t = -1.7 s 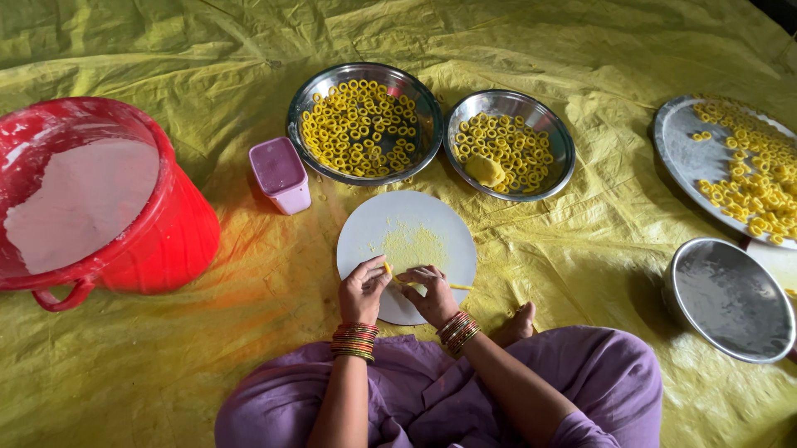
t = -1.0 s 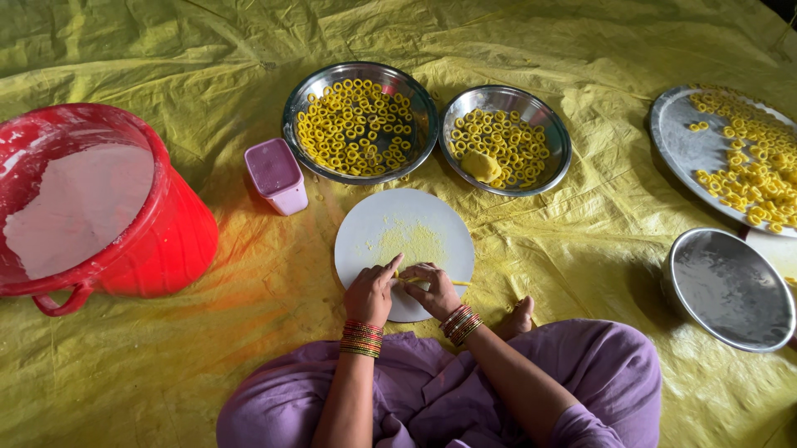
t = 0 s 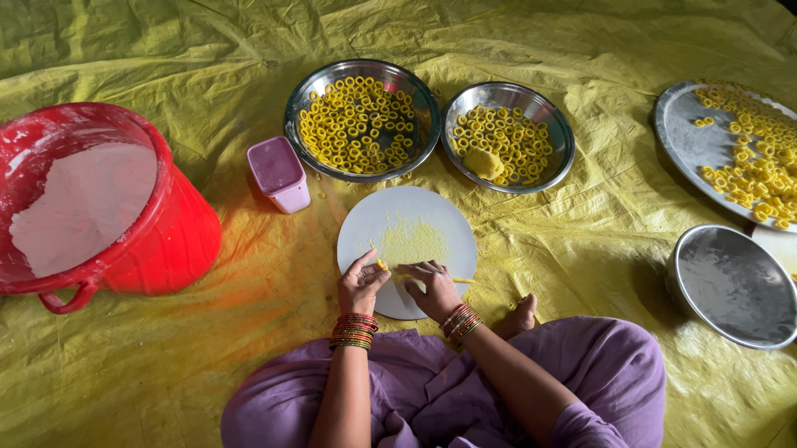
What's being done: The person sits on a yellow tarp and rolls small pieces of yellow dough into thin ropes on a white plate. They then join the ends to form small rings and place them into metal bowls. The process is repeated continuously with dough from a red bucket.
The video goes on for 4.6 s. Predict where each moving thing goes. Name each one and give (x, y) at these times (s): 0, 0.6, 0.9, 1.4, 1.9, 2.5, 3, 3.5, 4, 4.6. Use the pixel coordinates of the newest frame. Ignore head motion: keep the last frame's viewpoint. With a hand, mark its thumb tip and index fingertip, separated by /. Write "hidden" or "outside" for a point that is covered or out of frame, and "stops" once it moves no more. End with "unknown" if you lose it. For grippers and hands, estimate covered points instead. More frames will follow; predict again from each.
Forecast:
small yellow dough ring: hidden (399, 269) (401, 272) (435, 246) hidden hidden hidden hidden hidden hidden
left hand: (386, 272)/(375, 251) (392, 273)/(385, 255) (390, 273)/(389, 250) (384, 271)/(379, 261) (382, 279)/(384, 274) (388, 272)/(391, 265) (382, 276)/(388, 261) (384, 269)/(388, 266) stops
right hand: (407, 284)/(399, 266) (411, 267)/(402, 259) (413, 267)/(402, 266) (453, 233)/(439, 240) (483, 215)/(474, 204) (412, 285)/(411, 272) (414, 280)/(412, 268) (415, 279)/(411, 267) stops

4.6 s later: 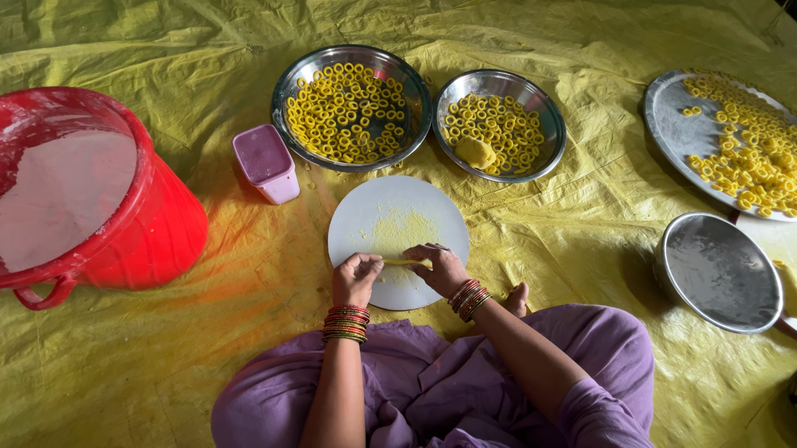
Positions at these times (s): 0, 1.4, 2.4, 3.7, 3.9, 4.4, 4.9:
thin yellow dough rope: (402, 261) (406, 264) (405, 266) (415, 272) stops
left hand: (381, 262)/(381, 261) (395, 266)/(398, 246) (391, 266)/(395, 241) (393, 264)/(393, 245) (394, 266)/(391, 250) (398, 279)/(391, 264) (398, 278)/(398, 277)
right hand: (411, 267)/(406, 253) (410, 271)/(405, 260) (411, 269)/(407, 262) (408, 262)/(404, 257) (411, 263)/(405, 257) (510, 190)/(506, 177) (422, 267)/(419, 246)

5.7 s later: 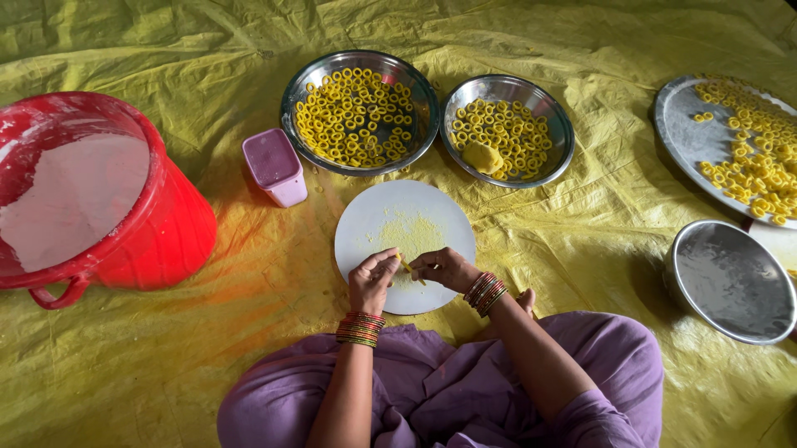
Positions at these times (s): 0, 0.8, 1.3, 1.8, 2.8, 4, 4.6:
left hand: (396, 261)/(396, 250) (397, 272)/(413, 247) (391, 260)/(379, 241) (396, 267)/(389, 247) (394, 266)/(392, 252) (397, 277)/(400, 267) (401, 267)/(403, 261)
right hand: (416, 275)/(408, 269) (419, 274)/(414, 274) (421, 267)/(412, 260) (416, 256)/(409, 250) (436, 242)/(424, 243) (414, 272)/(414, 267) (417, 258)/(414, 255)

